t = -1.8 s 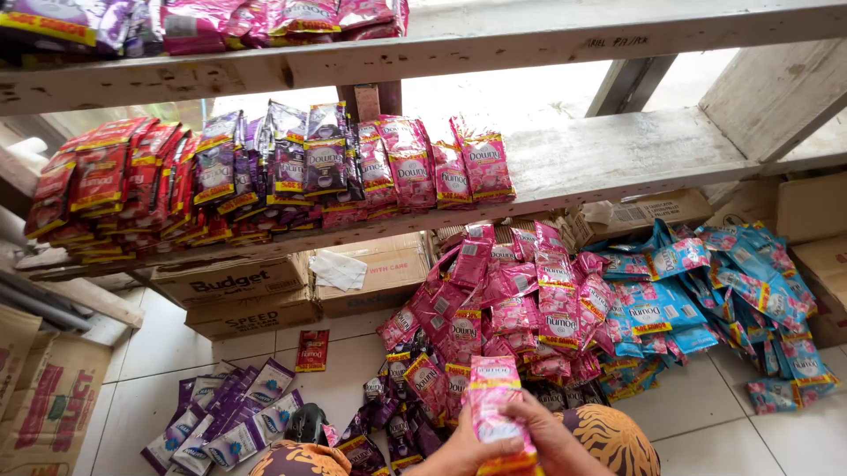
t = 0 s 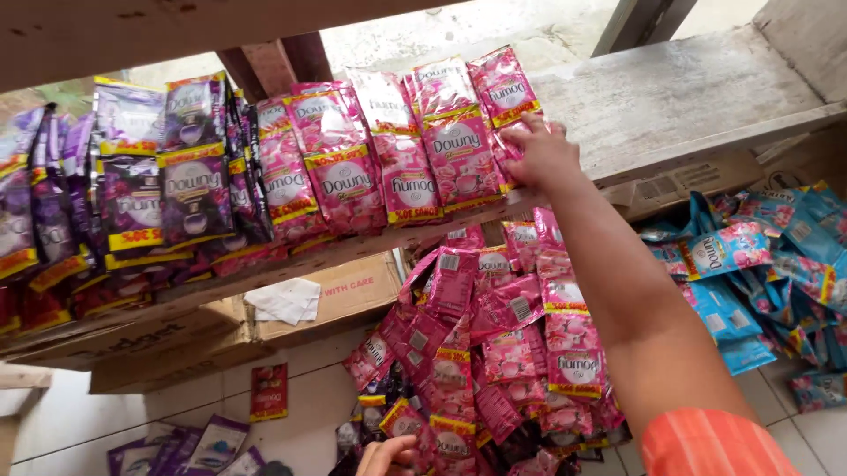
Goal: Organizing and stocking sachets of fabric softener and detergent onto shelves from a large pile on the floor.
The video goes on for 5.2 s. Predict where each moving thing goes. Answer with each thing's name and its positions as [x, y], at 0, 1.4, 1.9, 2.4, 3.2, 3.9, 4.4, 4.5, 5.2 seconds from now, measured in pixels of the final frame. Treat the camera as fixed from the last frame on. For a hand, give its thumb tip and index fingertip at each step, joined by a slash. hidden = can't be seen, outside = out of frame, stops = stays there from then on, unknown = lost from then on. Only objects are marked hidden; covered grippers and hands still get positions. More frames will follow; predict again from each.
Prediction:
folded bundle of pink Downy sachets: [510, 112] [523, 135] stops
strip of pink Downy sachets: hidden [436, 422] outside outside outside outside outside outside outside
left hand: [407, 461]/[405, 437] [384, 394]/[379, 379] [435, 455]/[440, 399] outside outside outside outside outside outside
right hand: [501, 166]/[500, 131] [449, 338]/[454, 330] outside outside outside outside outside outside outside

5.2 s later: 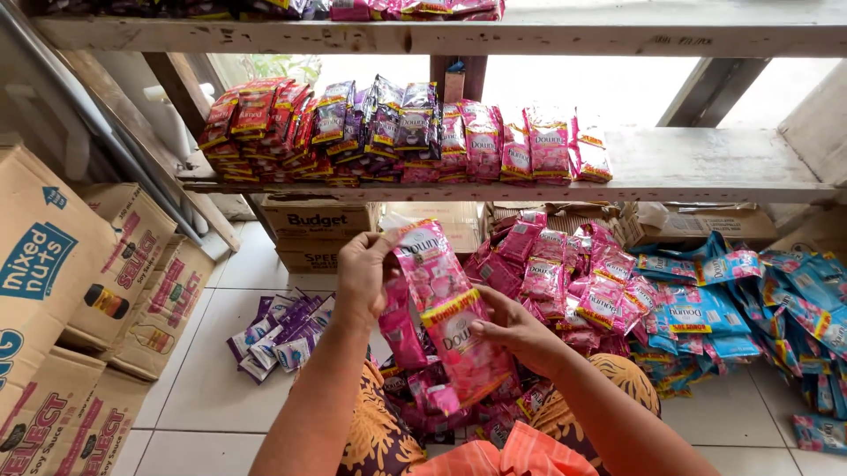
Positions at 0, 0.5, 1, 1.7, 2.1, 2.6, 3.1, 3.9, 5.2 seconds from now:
strip of pink Downy sachets: [447, 311] [428, 324] [445, 316] [441, 273] [444, 284] [467, 314] [474, 326] [435, 307] [464, 377]
left hand: [390, 234]/[389, 240] [385, 249]/[384, 260] [417, 288]/[431, 252] [449, 347]/[456, 337] [439, 313]/[440, 313] [432, 268]/[433, 275] [473, 278]/[463, 271] [382, 228]/[390, 222] [402, 323]/[447, 315]
right hand: [473, 319]/[459, 292] [454, 315]/[456, 303] [463, 249]/[475, 240] [463, 170]/[482, 172] [497, 199]/[510, 188] [518, 372]/[513, 352] [483, 359]/[484, 330] [458, 361]/[455, 323] [490, 412]/[487, 381]

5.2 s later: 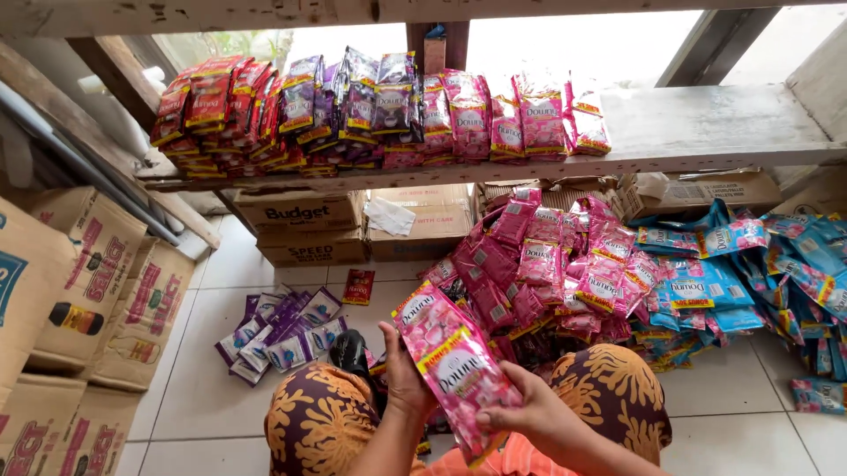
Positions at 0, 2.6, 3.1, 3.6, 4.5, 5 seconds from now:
strip of pink Downy sachets: [454, 370] hidden outside stops
strip of pink Downy sachets: hidden hidden [528, 269] [534, 263] [528, 262] [516, 255]
left hand: [383, 321]/[433, 308] [422, 253]/[424, 243] [519, 278]/[508, 263] [530, 267]/[513, 260] [519, 258]/[511, 259] [515, 274]/[505, 265]
right hand: [481, 414]/[477, 377] [479, 32]/[495, 15] [524, 284]/[549, 283] [533, 285]/[526, 281] [542, 270]/[537, 268] [521, 270]/[522, 268]

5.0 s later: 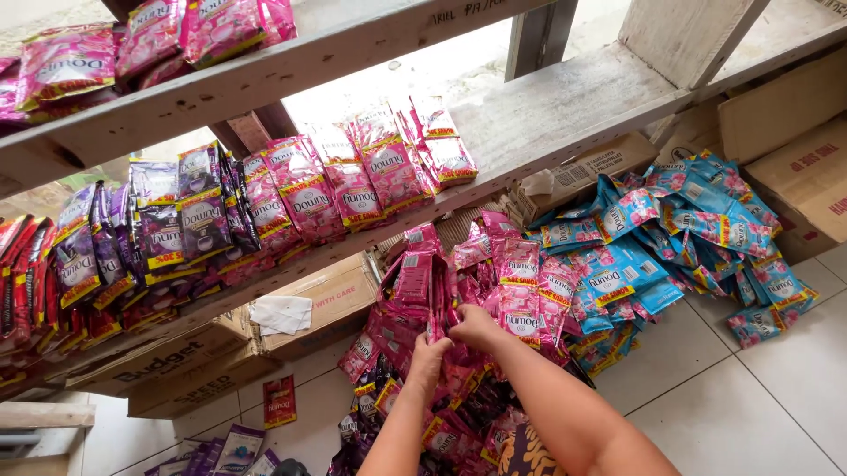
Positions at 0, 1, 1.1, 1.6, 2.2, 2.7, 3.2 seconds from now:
strip of pink Downy sachets: [443, 317] [402, 451] [406, 443] outside outside outside outside
left hand: [449, 341]/[437, 330] outside/[405, 452] outside/[393, 455] outside outside outside outside
right hand: [453, 337]/[455, 329] outside outside outside outside outside outside

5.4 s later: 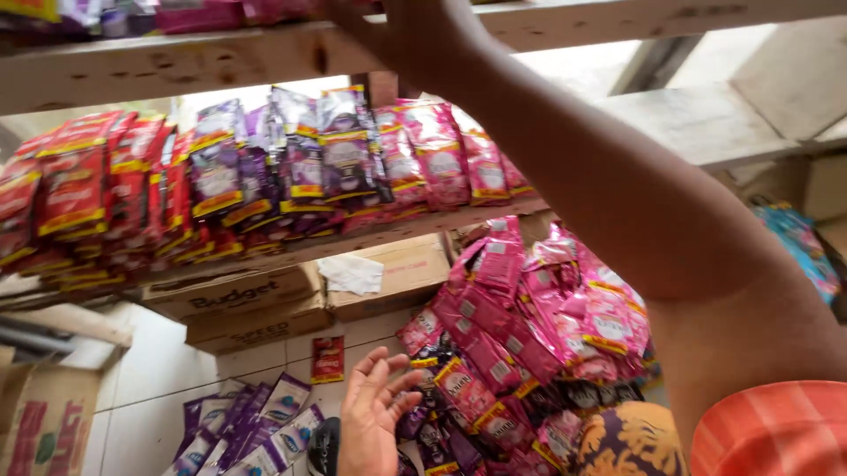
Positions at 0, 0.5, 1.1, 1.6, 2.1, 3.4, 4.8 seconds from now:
long strip of pink Downy sachets: hidden [618, 328] [607, 311] [679, 285] [804, 303] outside outside
left hand: [379, 366]/[385, 353] [418, 368]/[417, 359] [415, 363]/[404, 360] [468, 388]/[460, 375] [657, 364]/[611, 267] [429, 393]/[434, 359] [391, 404]/[344, 348]
right hand: [379, 79]/[390, 77] [563, 403]/[567, 384] [597, 349]/[615, 336] [693, 240]/[702, 241] outside outside [500, 410]/[486, 364]

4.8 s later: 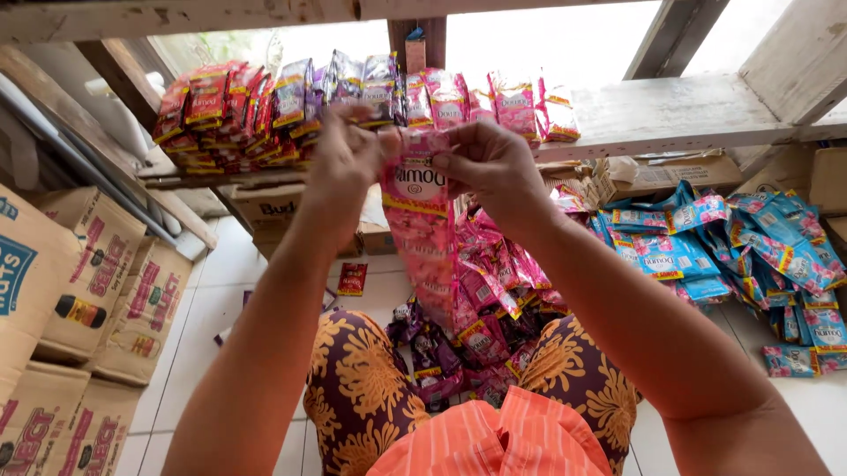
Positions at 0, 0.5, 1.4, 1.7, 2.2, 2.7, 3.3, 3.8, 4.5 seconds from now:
long strip of pink Downy sachets: [421, 225] [436, 264] [452, 288] [439, 299] [438, 310] [453, 333] [447, 314] [455, 286] [476, 333]
left hand: [390, 144]/[373, 125] [419, 203]/[417, 183] [443, 229]/[441, 219] [438, 258]/[442, 226] [421, 290]/[406, 264] [423, 309]/[426, 302] [453, 283]/[422, 251] [462, 229]/[440, 237] [455, 349]/[454, 359]
right hand: [442, 162]/[441, 147] [459, 207]/[457, 195] [480, 237]/[486, 214] [470, 247]/[479, 205] [469, 272]/[476, 244] [477, 308]/[478, 282] [464, 282]/[466, 271] [455, 339]/[452, 303] [469, 274]/[482, 268]

